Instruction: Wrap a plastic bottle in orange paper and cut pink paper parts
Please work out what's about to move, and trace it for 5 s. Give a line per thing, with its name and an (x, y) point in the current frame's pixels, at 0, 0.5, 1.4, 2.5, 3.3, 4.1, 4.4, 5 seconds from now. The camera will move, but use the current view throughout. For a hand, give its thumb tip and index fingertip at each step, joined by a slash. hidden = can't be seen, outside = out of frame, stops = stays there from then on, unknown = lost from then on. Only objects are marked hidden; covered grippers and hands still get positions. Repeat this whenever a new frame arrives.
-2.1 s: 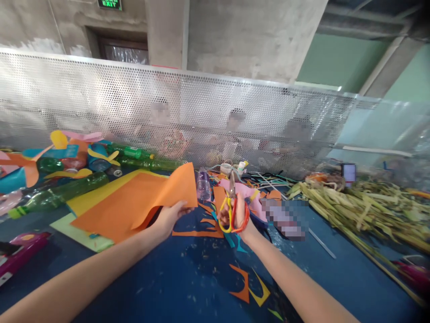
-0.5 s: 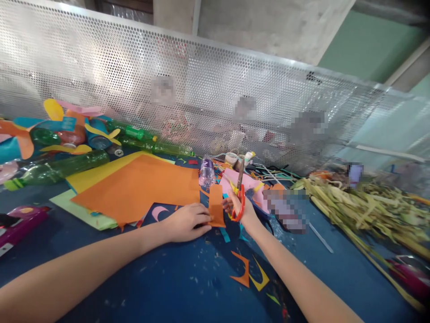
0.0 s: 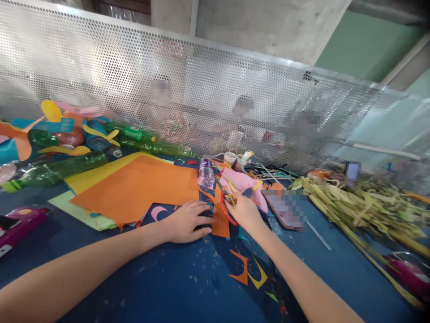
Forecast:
red and yellow scissors: (226, 199) (235, 194) (226, 203) (223, 200) stops
large orange paper sheet: (160, 185) (160, 185) (164, 186) (157, 215) (170, 211) stops
small orange paper strip: (220, 215) (222, 197) (225, 183) (221, 182) stops
left hand: (210, 231)/(217, 221) (218, 219)/(222, 208) (175, 204)/(177, 188) unknown
right hand: (225, 198)/(230, 198) (235, 192)/(240, 198) (234, 199)/(233, 194) (196, 240)/(185, 227) (204, 220)/(209, 223) (203, 222)/(210, 221) stops

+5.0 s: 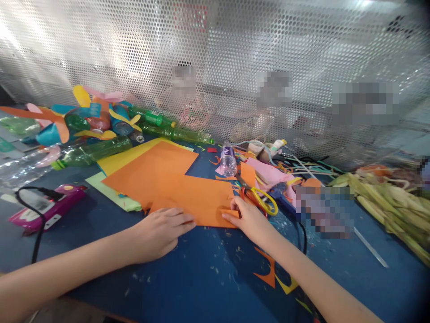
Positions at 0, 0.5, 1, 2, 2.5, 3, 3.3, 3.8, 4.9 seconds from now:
large orange paper sheet: (192, 201) (193, 201) (192, 201) (195, 200) (194, 202) (193, 200) (194, 201) (195, 213) (199, 221)
left hand: (178, 235)/(198, 226) (189, 241)/(203, 226) (189, 243)/(203, 226) (153, 219)/(159, 226) (149, 216)/(153, 223) (181, 240)/(193, 226) (171, 225)/(175, 230) (154, 212)/(148, 219) (170, 215)/(179, 205)
right hand: (226, 214)/(233, 211) (227, 211)/(228, 205) (212, 235)/(206, 231) (244, 230)/(262, 242) (239, 223)/(248, 237) (219, 234)/(200, 226) (238, 237)/(224, 233) (242, 225)/(249, 238) (216, 245)/(212, 234)

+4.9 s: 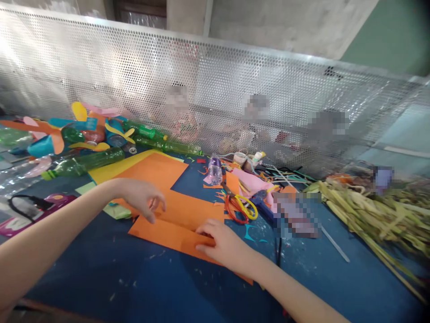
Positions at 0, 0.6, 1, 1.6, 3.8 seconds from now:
large orange paper sheet: (185, 224) (225, 177) (213, 187) (214, 184) (182, 147)
left hand: (158, 218)/(167, 209) (183, 156)/(203, 175) (202, 185)/(202, 179) (198, 183)/(199, 180) (171, 158)/(173, 154)
right hand: (199, 246)/(196, 235) (246, 187)/(244, 186) (240, 191)/(237, 190) (240, 188)/(243, 191) unknown

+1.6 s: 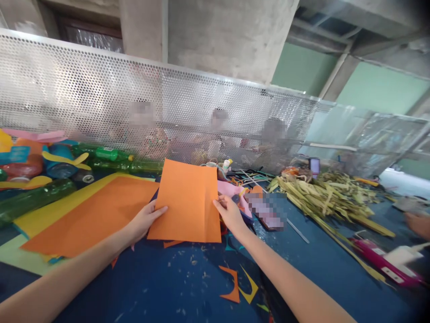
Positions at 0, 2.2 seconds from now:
large orange paper sheet: (187, 202) (149, 169)
left hand: (169, 206)/(172, 200) (136, 182)/(139, 178)

